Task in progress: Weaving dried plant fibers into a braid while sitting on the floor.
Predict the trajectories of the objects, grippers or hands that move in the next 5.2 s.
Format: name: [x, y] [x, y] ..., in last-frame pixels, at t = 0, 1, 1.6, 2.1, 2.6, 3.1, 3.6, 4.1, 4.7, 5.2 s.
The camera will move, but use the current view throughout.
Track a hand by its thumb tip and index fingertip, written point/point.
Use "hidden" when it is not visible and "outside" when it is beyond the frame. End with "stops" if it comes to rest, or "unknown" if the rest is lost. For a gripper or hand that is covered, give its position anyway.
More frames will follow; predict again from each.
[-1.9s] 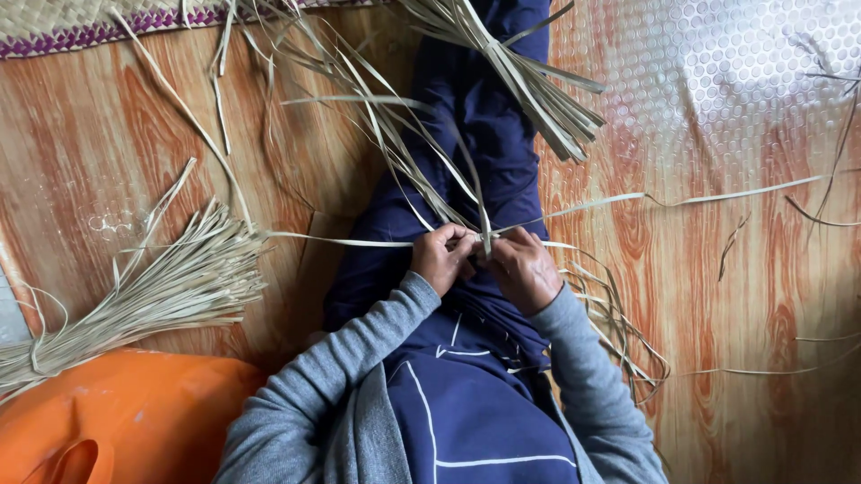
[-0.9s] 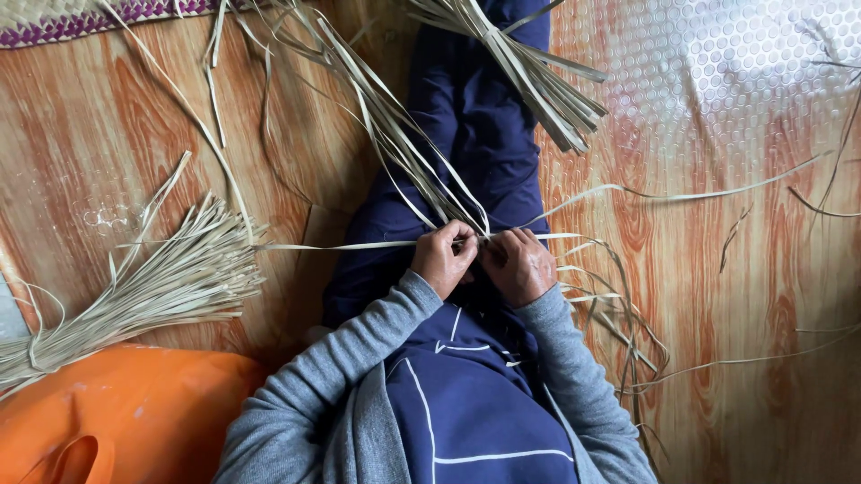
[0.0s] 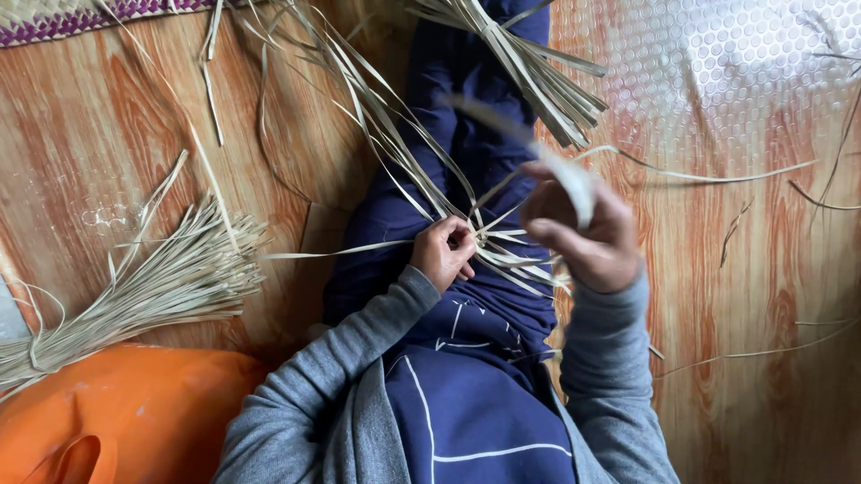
partly woven braid of dried fiber strips: [478, 238] [478, 241] [486, 235] [485, 234] [483, 247] [499, 244] [502, 232] [496, 228] [488, 227] [495, 222]
left hand: [472, 238]/[473, 242] [473, 232]/[470, 237] [483, 233]/[481, 239] [482, 227]/[472, 232] [456, 151]/[446, 151] outside [362, 93]/[349, 83] [497, 230]/[483, 219] [474, 222]/[475, 205] [489, 221]/[476, 221]
right hand: [512, 226]/[521, 185] [498, 271]/[508, 267] [506, 245]/[515, 250] [498, 227]/[479, 259] [485, 252]/[491, 275] [503, 249]/[505, 271] [509, 235]/[503, 258] [495, 231]/[497, 256] [494, 226]/[492, 254] [489, 233]/[493, 250]

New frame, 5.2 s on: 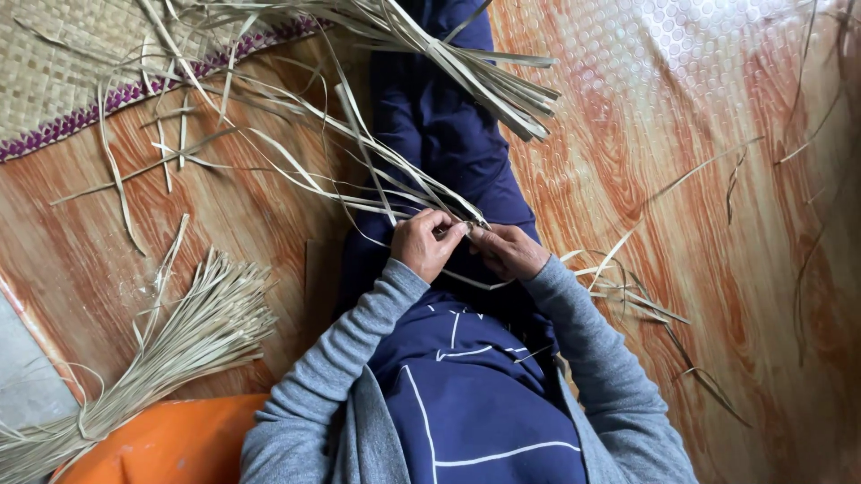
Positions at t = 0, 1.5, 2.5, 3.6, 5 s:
left hand: [466, 226]/[455, 229] [471, 229]/[468, 231] [474, 231]/[475, 230] [470, 232]/[466, 228] [471, 232]/[466, 231]
right hand: [470, 238]/[479, 254] [476, 248]/[480, 246] [485, 247]/[494, 240] [489, 232]/[514, 217] [471, 238]/[462, 256]

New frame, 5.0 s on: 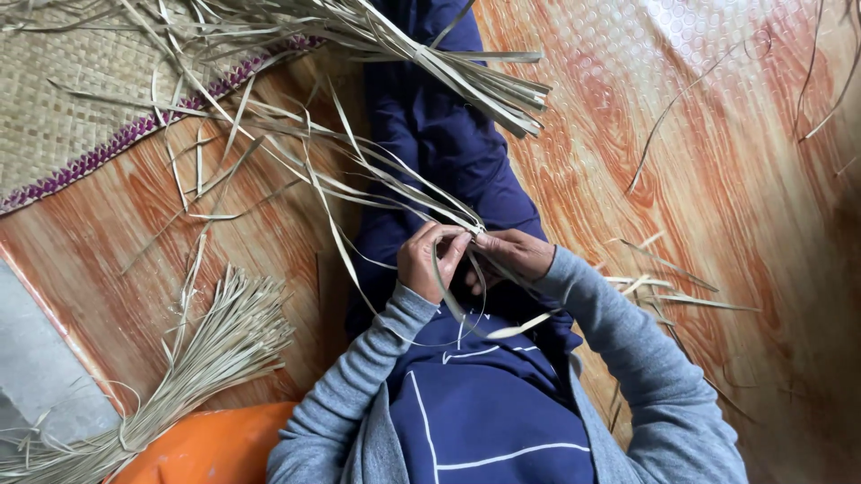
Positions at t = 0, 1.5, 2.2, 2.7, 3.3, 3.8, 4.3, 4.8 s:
partly woven braid of dried fiber strips: [476, 233] [471, 240] [440, 222] [448, 219] [466, 228] [463, 228] [457, 228] [455, 226]
left hand: [469, 234]/[464, 233] [447, 261]/[447, 273] [389, 159]/[408, 159] [419, 155]/[428, 160] [456, 234]/[446, 229] [458, 221]/[448, 219] [441, 216]/[439, 220] [441, 218]/[437, 220]
right hand: [471, 240]/[465, 258] [471, 237]/[473, 263] [543, 304]/[555, 289] [578, 305]/[590, 250] [476, 243]/[478, 229] [465, 235]/[469, 233] [462, 241]/[469, 241] [465, 238]/[464, 235]

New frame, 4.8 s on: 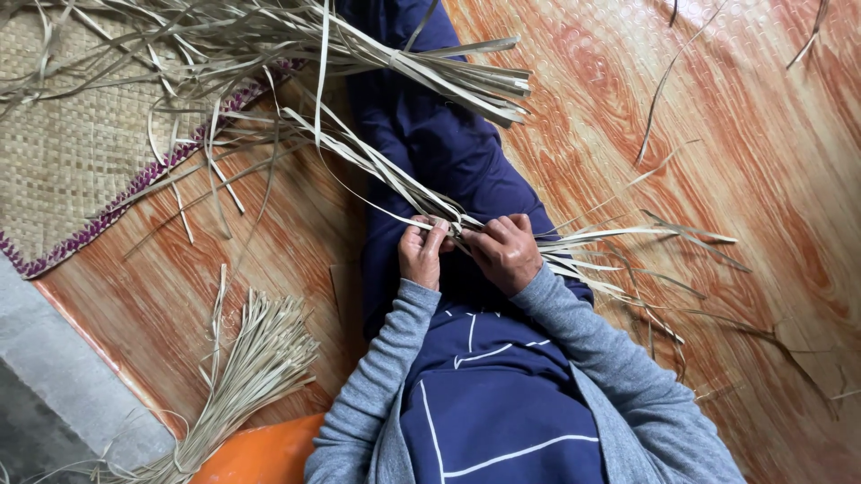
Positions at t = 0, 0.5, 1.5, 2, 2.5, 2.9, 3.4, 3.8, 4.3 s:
partly woven braid of dried fiber strips: [457, 229] [465, 230] [463, 228] [466, 231] [465, 235] [471, 246] [470, 245] [471, 247] [460, 243]
left hand: [444, 222]/[440, 224] [464, 224]/[451, 224] [461, 224]/[459, 226] [473, 232]/[459, 228] [472, 237]/[462, 236] [473, 248]/[467, 259] [470, 249]/[463, 245] [470, 250]/[458, 250] [454, 226]/[461, 233]
right hand: [466, 240]/[466, 237] [467, 242]/[473, 235] [472, 242]/[467, 235] [517, 273]/[516, 265] [470, 250]/[481, 239] [475, 252]/[486, 243] [472, 249]/[479, 245] [474, 248]/[480, 245] [473, 252]/[473, 233]

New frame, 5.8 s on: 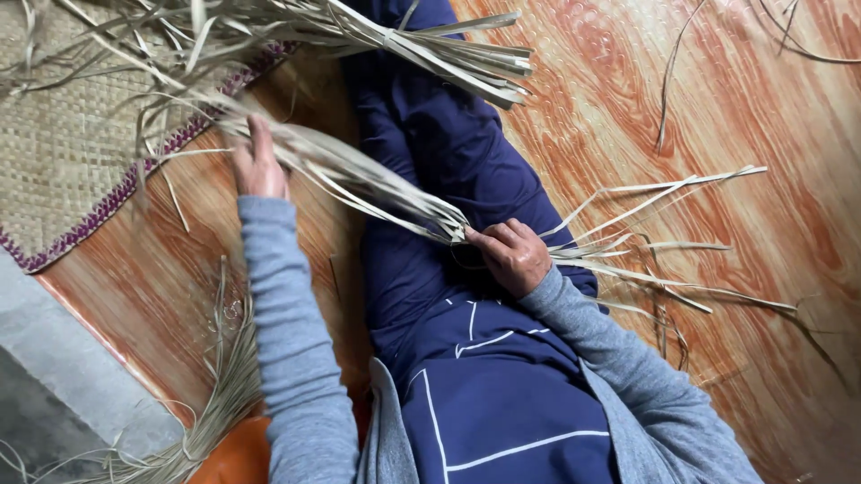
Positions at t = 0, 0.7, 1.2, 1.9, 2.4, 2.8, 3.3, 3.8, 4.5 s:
left hand: [260, 122]/[277, 145] [452, 230]/[447, 235] [448, 233]/[447, 241] [450, 228]/[450, 237] [458, 240]/[451, 245] [451, 235]/[446, 231] [450, 234]/[446, 232] [455, 233]/[451, 237] [443, 210]/[442, 232]
right hand: [480, 249]/[467, 234] [476, 246]/[467, 240] [468, 240]/[475, 236] [471, 247]/[486, 251] [475, 242]/[483, 238] [478, 233]/[484, 228] [477, 241]/[485, 238] [473, 249]/[483, 247] [485, 247]/[476, 224]

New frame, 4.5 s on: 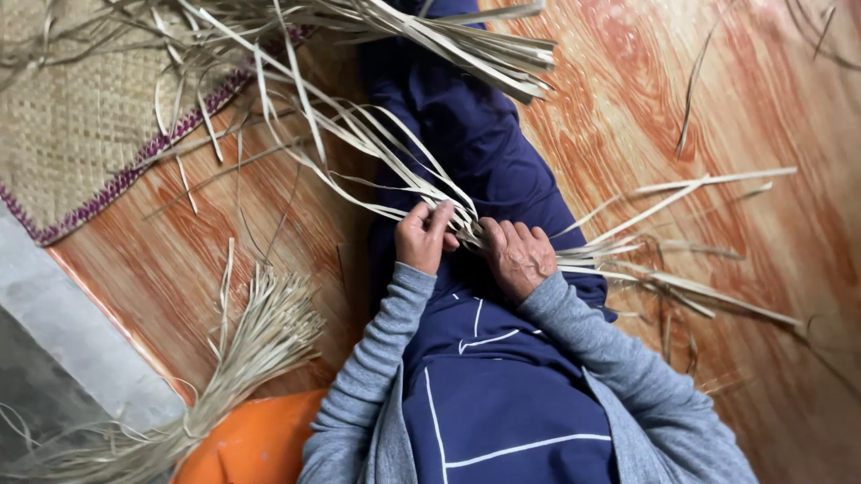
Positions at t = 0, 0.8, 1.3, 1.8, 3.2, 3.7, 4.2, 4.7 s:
partly woven braid of dried fiber strips: [467, 229] [483, 242] [488, 224] [484, 220] [489, 235] [484, 237] [489, 232] [475, 225]
left hand: [451, 204]/[449, 226] [312, 74]/[332, 98] [440, 212]/[439, 216] [478, 215]/[468, 222] [483, 230]/[485, 236] [477, 232]/[474, 236] [483, 229]/[472, 232] [476, 226]/[462, 226]
right hand: [491, 244]/[483, 220] [499, 250]/[503, 256] [487, 237]/[489, 248] [517, 285]/[536, 263] [489, 266]/[493, 262] [489, 270]/[501, 211] [487, 253]/[491, 241] [538, 118]/[544, 110]

